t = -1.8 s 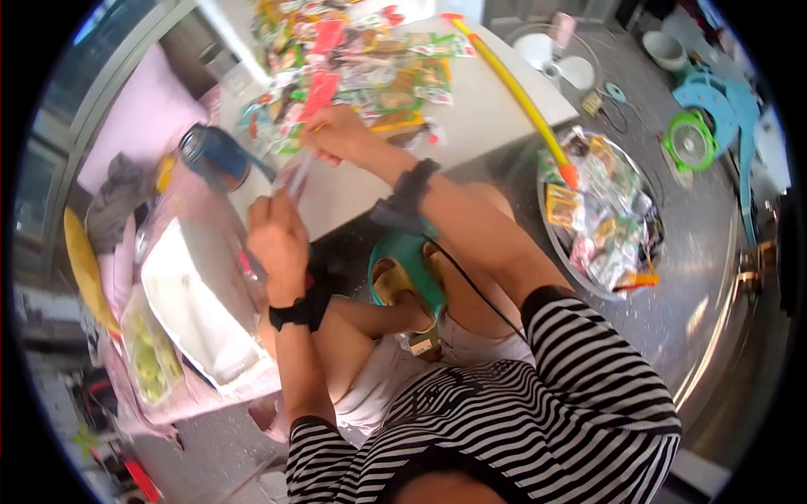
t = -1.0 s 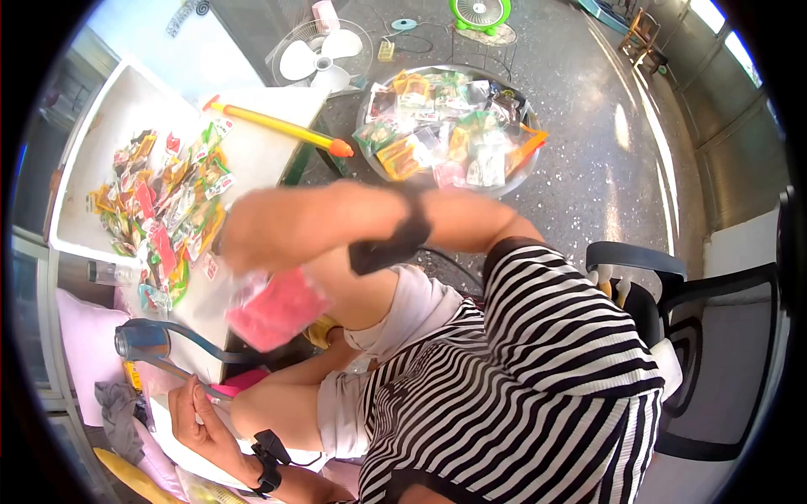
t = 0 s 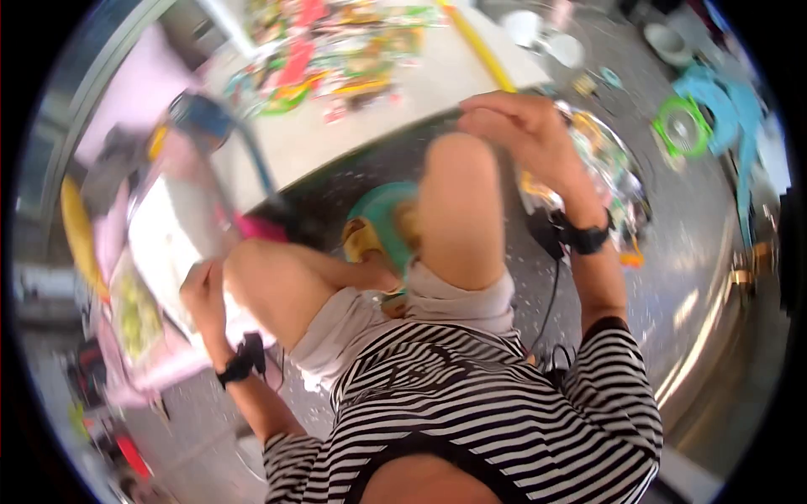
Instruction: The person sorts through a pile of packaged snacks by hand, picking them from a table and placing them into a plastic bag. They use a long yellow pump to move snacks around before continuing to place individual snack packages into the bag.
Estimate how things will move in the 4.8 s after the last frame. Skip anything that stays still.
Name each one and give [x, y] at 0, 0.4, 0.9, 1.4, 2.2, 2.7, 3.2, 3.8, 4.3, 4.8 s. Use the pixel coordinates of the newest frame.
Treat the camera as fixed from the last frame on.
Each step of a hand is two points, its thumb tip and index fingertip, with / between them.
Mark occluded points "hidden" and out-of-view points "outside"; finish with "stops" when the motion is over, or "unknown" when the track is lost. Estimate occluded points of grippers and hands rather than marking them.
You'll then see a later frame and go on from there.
clear plastic bag: hidden hidden hidden [208, 131] [270, 135] [260, 123] [266, 141] [265, 143] [260, 143] [256, 146]
red snack packet: [296, 60] [296, 60] [296, 60] [296, 60] [296, 60] [296, 60] [296, 60] [343, 97] [318, 109] [295, 141]
left hand: [215, 265]/[216, 262] [179, 278]/[172, 272] [187, 285]/[186, 289] [204, 150]/[200, 157] [271, 132]/[269, 139] [266, 152]/[264, 137] [289, 160]/[285, 164] [291, 158]/[284, 161] [285, 149]/[281, 154] [282, 150]/[280, 139]
right hand: [477, 119]/[468, 110] [197, 105]/[202, 117] [264, 116]/[270, 124] [253, 121]/[252, 137] [278, 113]/[294, 121] [300, 127]/[314, 129] [311, 89]/[311, 88] [337, 74]/[341, 64] [309, 90]/[312, 95] [310, 141]/[318, 142]

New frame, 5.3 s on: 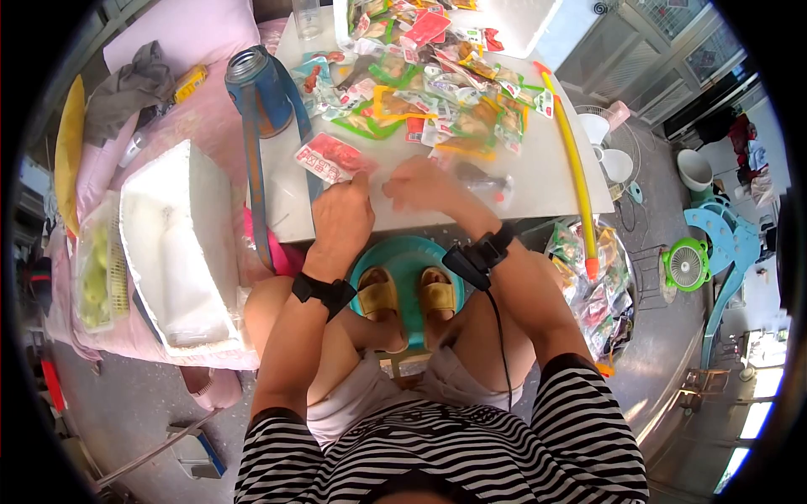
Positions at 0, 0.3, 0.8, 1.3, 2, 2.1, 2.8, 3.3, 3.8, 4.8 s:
clear plastic bag: [340, 164] [340, 164] [343, 162] [343, 164] [335, 163] [335, 163] [330, 181] [320, 184] [321, 188] [325, 189]
red snack packet: [334, 160] [337, 160] [337, 159] [338, 158] [330, 156] [330, 156] [317, 186] [304, 191] [305, 194] hidden
red snack packet: hidden hidden [444, 102] [428, 187] [405, 167] [389, 176] [334, 173] [323, 170] [324, 173] hidden
white-edged packet of dark meat: hidden hidden hidden hidden hidden hidden hidden hidden [456, 69] [591, 263]
left hand: [360, 195]/[360, 188] [365, 197]/[365, 187] [362, 192]/[362, 185] [369, 188]/[366, 183] [367, 199]/[366, 182] [365, 199]/[365, 179] [378, 199]/[381, 179] [358, 200]/[361, 185] [373, 207]/[371, 200] [373, 202]/[362, 197]
right hand: [390, 196]/[392, 196] [419, 140]/[420, 129] [489, 97]/[485, 109] [456, 159]/[458, 168] [441, 153]/[437, 161] [421, 168]/[420, 175] [373, 185]/[370, 186] [372, 184]/[374, 189] [476, 88]/[480, 86] [626, 282]/[614, 279]

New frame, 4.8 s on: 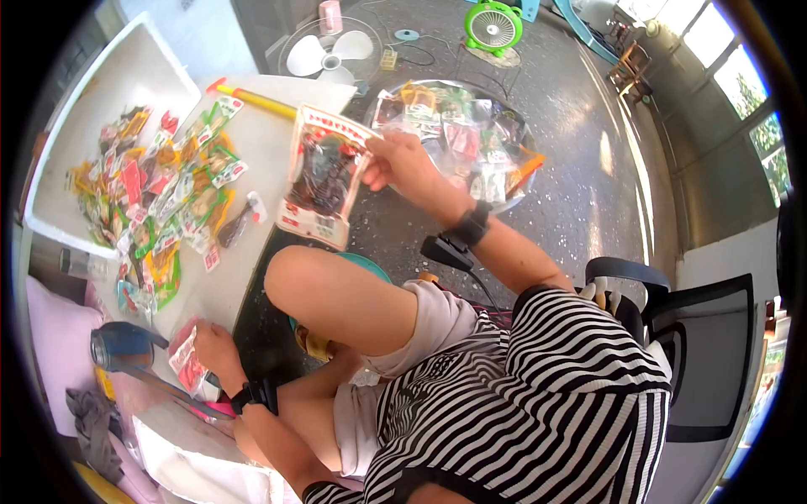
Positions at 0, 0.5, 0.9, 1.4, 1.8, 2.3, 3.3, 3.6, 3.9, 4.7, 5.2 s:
clear plastic bag: [188, 354] [191, 352] [192, 348] [191, 352] [197, 358] [188, 325] [186, 324] [184, 327] [182, 329] [183, 328] [179, 334]
red snack packet: hidden hidden hidden hidden hidden hidden [149, 176] [139, 169] [155, 266] [214, 281] [230, 282]
white-edged packet of dark meat: [324, 176] [416, 249] [440, 191] [472, 152] [460, 184] hidden hidden hidden hidden hidden hidden
left hand: [212, 325]/[207, 329] [209, 327]/[201, 323] [209, 327]/[199, 320] [209, 325]/[202, 324] [213, 323]/[208, 322] [222, 316]/[216, 308] [220, 330]/[209, 322] [211, 328]/[202, 315] [206, 325]/[202, 319] [208, 322]/[209, 323] [200, 323]/[200, 324]
right hand: [372, 140]/[362, 153] [443, 232]/[439, 239] [475, 191]/[471, 190] [497, 186]/[507, 178] [471, 184]/[469, 186] [156, 176]/[160, 187] [157, 173]/[164, 164] [163, 158]/[165, 161] [171, 233]/[172, 238] [221, 254]/[211, 245] [223, 245]/[227, 247]

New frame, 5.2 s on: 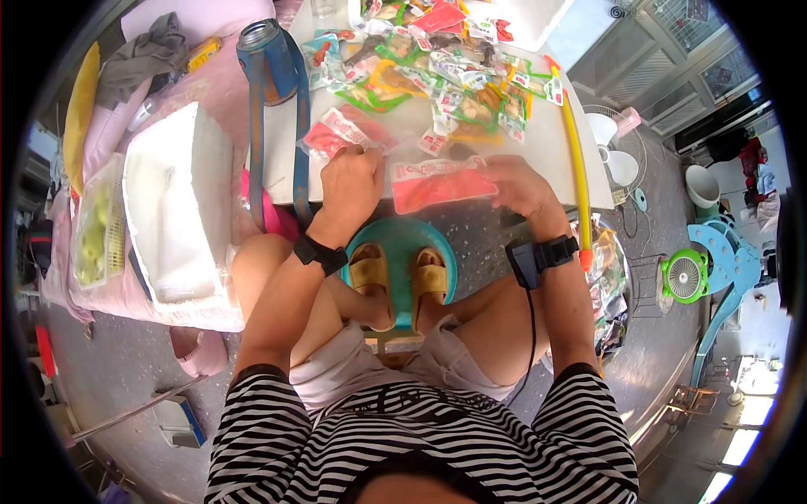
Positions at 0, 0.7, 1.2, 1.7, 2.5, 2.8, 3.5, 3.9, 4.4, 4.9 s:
clear plastic bag: [349, 139] [352, 139] [350, 134] [375, 139] [387, 179] [386, 207] [675, 252] hidden hidden hidden
red snack packet: [443, 185] [349, 135] [345, 128] [367, 126] [400, 193] [391, 216] hidden hidden hidden hidden
left hand: [378, 162]/[374, 163] [388, 172]/[394, 154] [389, 186]/[389, 155] [362, 161]/[376, 144] [347, 143]/[351, 138] [373, 169]/[376, 167] [356, 140]/[361, 142] [294, 154]/[302, 159] [153, 244]/[145, 234] [174, 257]/[173, 255]
right hand: [484, 167]/[476, 169] [396, 158]/[392, 158] [434, 142]/[435, 141] [425, 127]/[423, 122] [403, 138]/[400, 134] [394, 185]/[400, 176] [683, 266]/[680, 264] [603, 290]/[602, 291] [719, 150]/[647, 85] [400, 141]/[389, 148]

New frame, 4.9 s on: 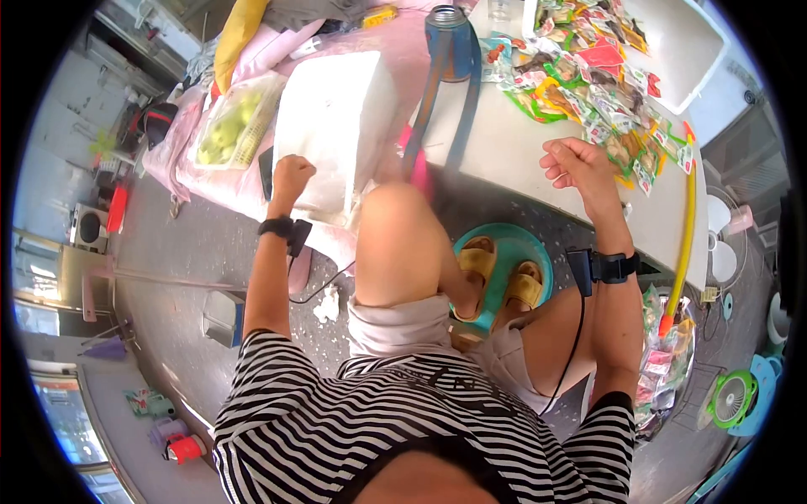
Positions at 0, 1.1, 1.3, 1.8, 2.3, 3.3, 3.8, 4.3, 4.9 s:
clear plastic bag: hidden [530, 153] [525, 148] [522, 127] [521, 132] [511, 133] [524, 142] [524, 143] [506, 138]
clear packet with dark drumstick: [605, 192] [605, 192] [605, 192] [605, 192] [605, 192] [614, 205] [628, 202] [640, 215] [642, 206]
left hand: [310, 171]/[310, 169] [534, 170]/[528, 160] [535, 161]/[534, 161] [526, 157]/[521, 151] [512, 151]/[511, 151] [523, 161]/[518, 161] [530, 171]/[524, 172] stops
right hand: [556, 145]/[545, 150] [535, 142]/[537, 157] [531, 136]/[535, 155] [548, 137]/[557, 143] [550, 158]/[560, 161] [636, 217]/[638, 193] [603, 210]/[639, 209] [645, 229]/[644, 225] [661, 219]/[658, 219]

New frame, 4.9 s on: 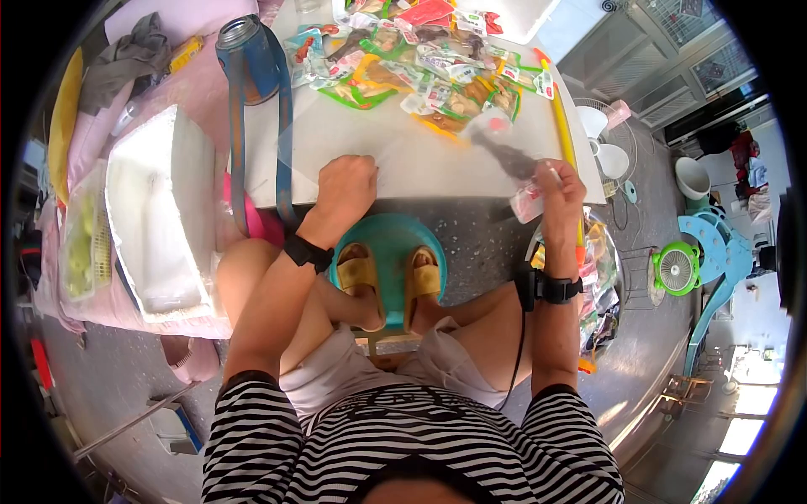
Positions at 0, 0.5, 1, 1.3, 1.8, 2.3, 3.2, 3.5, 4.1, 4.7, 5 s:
clear plastic bag: [330, 146] [332, 151] [318, 146] [322, 155] [321, 145] [314, 141] [317, 138] [328, 144] [329, 141] [331, 141] [324, 138]
clear packet with dark drumstick: [511, 160] [425, 186] [407, 166] [383, 186] [360, 163] [304, 149] [310, 135] [322, 133] [319, 121] [319, 119] [311, 125]
left hand: [373, 171]/[364, 177] [370, 180]/[374, 175] [352, 161]/[354, 156] [363, 172]/[368, 164] [362, 165]/[366, 157] [361, 161]/[367, 152] [368, 167]/[381, 147] [370, 173]/[384, 156] [354, 192]/[356, 171] [355, 189]/[357, 174] [355, 176]/[355, 178]
right hand: [539, 166]/[535, 167] [454, 176]/[450, 176] [443, 162]/[438, 162] [410, 172]/[405, 170] [402, 178]/[403, 168] [379, 166]/[377, 169] [377, 157]/[373, 163] [379, 160]/[374, 167] [505, 59]/[510, 65] [488, 52]/[500, 61] [515, 61]/[518, 80]

